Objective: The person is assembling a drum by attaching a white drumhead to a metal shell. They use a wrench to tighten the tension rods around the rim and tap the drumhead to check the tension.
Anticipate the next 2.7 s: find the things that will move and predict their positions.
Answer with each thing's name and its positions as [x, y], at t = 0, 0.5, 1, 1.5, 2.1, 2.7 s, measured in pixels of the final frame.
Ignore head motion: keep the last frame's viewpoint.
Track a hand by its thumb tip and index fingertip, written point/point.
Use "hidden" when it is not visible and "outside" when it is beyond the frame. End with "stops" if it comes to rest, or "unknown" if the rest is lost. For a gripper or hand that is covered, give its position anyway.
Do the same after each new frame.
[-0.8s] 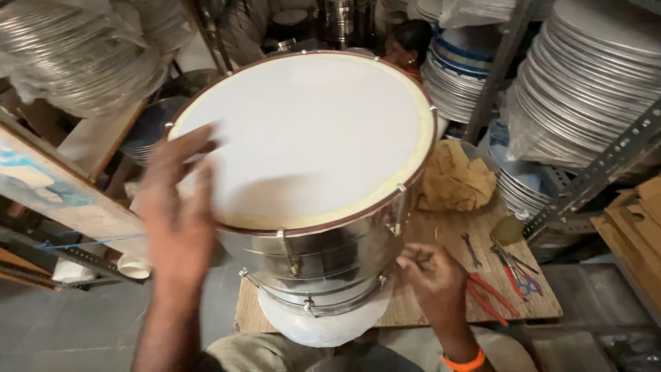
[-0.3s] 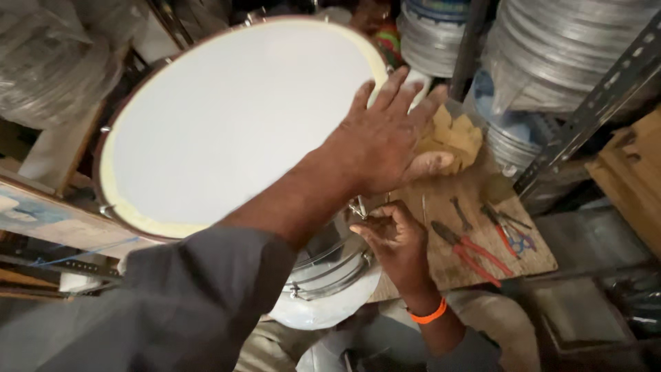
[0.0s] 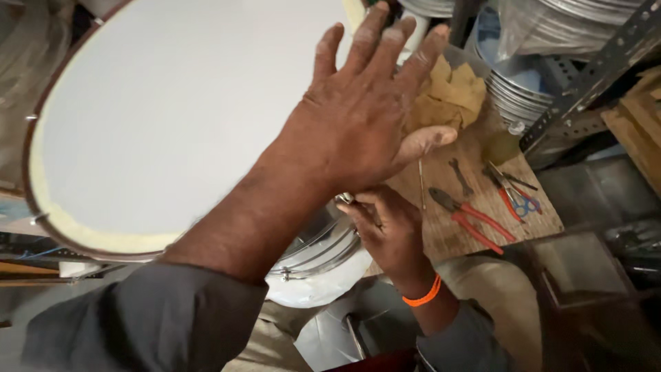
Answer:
left hand: [447, 138]/[434, 31] [446, 136]/[430, 35] [446, 131]/[428, 32] [447, 130]/[429, 24] [452, 129]/[425, 35] [438, 129]/[422, 21]

